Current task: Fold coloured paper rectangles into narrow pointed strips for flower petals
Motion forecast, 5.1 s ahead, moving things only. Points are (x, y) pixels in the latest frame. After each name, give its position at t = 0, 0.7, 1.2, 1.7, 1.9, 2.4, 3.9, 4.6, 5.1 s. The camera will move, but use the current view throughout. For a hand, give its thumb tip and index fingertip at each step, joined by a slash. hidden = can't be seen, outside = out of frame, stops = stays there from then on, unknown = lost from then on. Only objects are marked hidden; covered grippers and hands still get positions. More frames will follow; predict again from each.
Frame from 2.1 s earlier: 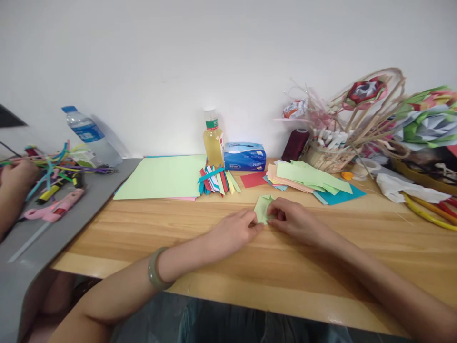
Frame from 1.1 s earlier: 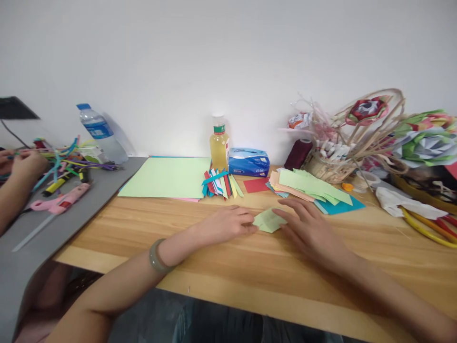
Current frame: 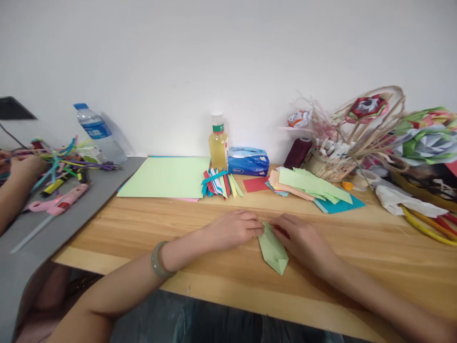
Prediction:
light green folded paper: (273, 248) (272, 249) (272, 249) (272, 248) (272, 249) (273, 249) (269, 230) stops
left hand: (256, 232)/(263, 234) (259, 237)/(262, 236) (258, 237)/(261, 234) (262, 237)/(262, 233) (263, 237)/(264, 232) (260, 237)/(267, 232) (256, 235)/(253, 235) stops
right hand: (276, 227)/(270, 228) (278, 235)/(267, 233) (278, 236)/(268, 233) (278, 236)/(268, 233) (278, 237)/(268, 235) (281, 232)/(263, 228) (285, 239)/(279, 232) (285, 236)/(279, 236) (281, 231)/(281, 237)

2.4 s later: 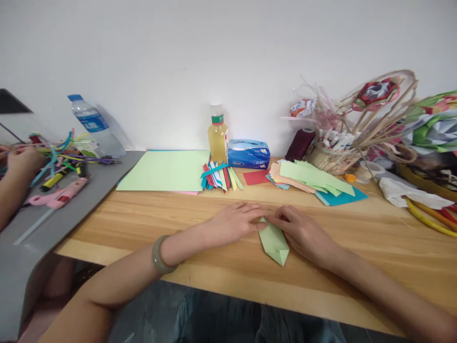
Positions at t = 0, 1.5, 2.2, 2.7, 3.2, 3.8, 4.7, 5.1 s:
light green folded paper: (273, 241) (269, 222) (268, 220) stops
left hand: (261, 230)/(267, 224) (256, 227)/(253, 228) (256, 227)/(251, 230) (254, 229)/(255, 230) (255, 223)/(255, 228) (254, 222)/(254, 228) (253, 220)/(252, 228) (250, 220)/(254, 223)
right hand: (282, 225)/(264, 221) (286, 231)/(279, 225) (286, 229)/(280, 228) (281, 224)/(282, 230) (280, 223)/(282, 228) stops

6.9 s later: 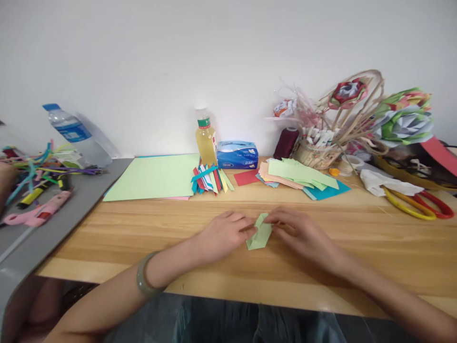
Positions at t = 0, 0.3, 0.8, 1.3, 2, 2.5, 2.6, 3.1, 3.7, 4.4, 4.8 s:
light green folded paper: (260, 232) (259, 226) (259, 224) (256, 221) (256, 220) (256, 219) (256, 220) (254, 220) (255, 225) stops
left hand: (247, 236)/(257, 232) (250, 235)/(252, 230) (245, 230)/(247, 226) (244, 226)/(244, 228) (242, 222)/(243, 227) (242, 221)/(240, 228) (242, 221)/(240, 226) (244, 224)/(254, 222) (246, 237)/(255, 230) (246, 245)/(253, 232) (245, 242)/(251, 232)
right hand: (273, 227)/(261, 227) (271, 226)/(263, 221) (276, 229)/(272, 227) (270, 223)/(270, 227) (269, 218)/(272, 223) (269, 218)/(272, 222) (269, 218)/(272, 222) (272, 223)/(259, 219) (267, 230)/(262, 226) (263, 224)/(266, 228) (264, 223)/(266, 227)

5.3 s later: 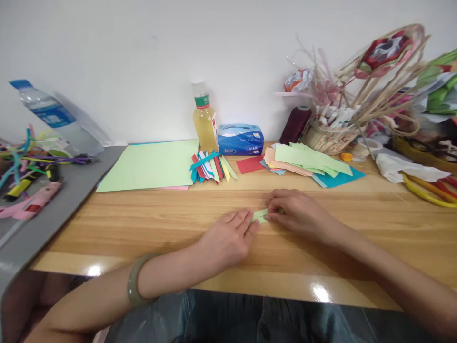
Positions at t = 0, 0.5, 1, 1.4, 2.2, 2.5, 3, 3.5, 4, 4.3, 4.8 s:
left hand: (250, 234)/(256, 222) (250, 233)/(255, 222) (247, 234)/(255, 222) (246, 233)/(254, 223) (238, 235)/(247, 227) (241, 225)/(245, 223) (258, 226)/(251, 225) (253, 213)/(255, 217) (249, 214)/(251, 216) (255, 221)/(258, 215) (252, 224)/(257, 221)
right hand: (270, 212)/(272, 218) (269, 214)/(272, 217) (276, 241)/(263, 214) (286, 242)/(274, 214) (277, 248)/(268, 209) (278, 250)/(270, 209) (280, 225)/(270, 215) (274, 208)/(269, 212) (274, 206)/(277, 207) (278, 203)/(280, 206) (274, 213)/(266, 207)

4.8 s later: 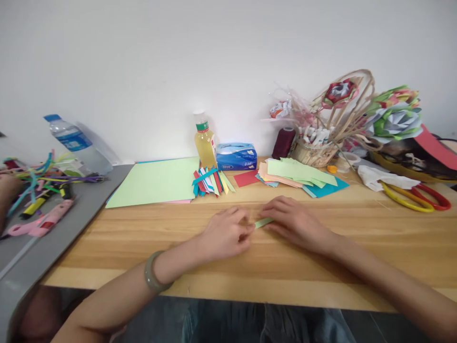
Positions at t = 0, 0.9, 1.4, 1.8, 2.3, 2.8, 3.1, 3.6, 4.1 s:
light green folded paper: (261, 223) (250, 217) (253, 217) (253, 213) (245, 199) (206, 175) (212, 183) stops
red paper rectangle: (246, 178) (246, 178) (246, 178) (246, 178) (246, 178) (246, 178) (245, 181) (261, 217) (261, 225)
left hand: (248, 235)/(253, 232) (246, 218)/(245, 222) (245, 218)/(243, 223) (238, 214)/(238, 220) (227, 202)/(225, 211) (189, 176)/(188, 177) (198, 181)/(201, 177) (251, 231)/(245, 217) (250, 235)/(246, 234)
right hand: (267, 223)/(260, 218) (257, 218)/(251, 221) (264, 214)/(262, 220) (269, 208)/(273, 216) (273, 199)/(277, 207) (264, 194)/(260, 195) (248, 190)/(245, 184) (263, 232)/(254, 227) (272, 235)/(265, 224)

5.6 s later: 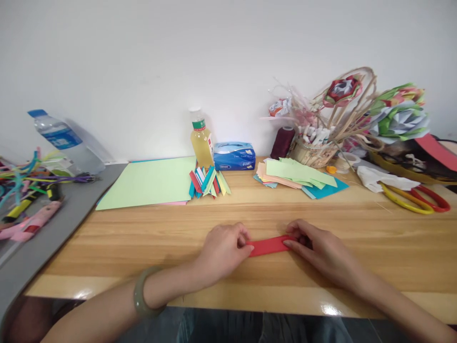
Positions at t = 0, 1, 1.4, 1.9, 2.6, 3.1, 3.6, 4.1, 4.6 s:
red paper rectangle: (268, 246) (268, 246) (268, 246) (268, 244) (263, 248) (273, 248) (273, 249) (273, 250) (279, 234)
left hand: (248, 247)/(249, 244) (245, 243)/(255, 245) (245, 248)/(262, 246) (249, 254)/(255, 251) (224, 264)/(243, 247) (253, 268)/(260, 256) (241, 266)/(243, 261) (238, 265)/(246, 258) (261, 250)/(275, 234)
right hand: (287, 238)/(288, 238) (284, 237)/(289, 239) (282, 236)/(288, 238) (260, 278)/(260, 241) (279, 306)/(274, 246) (282, 304)/(274, 247) outside/(253, 257) (305, 281)/(299, 240) (299, 245)/(286, 229)

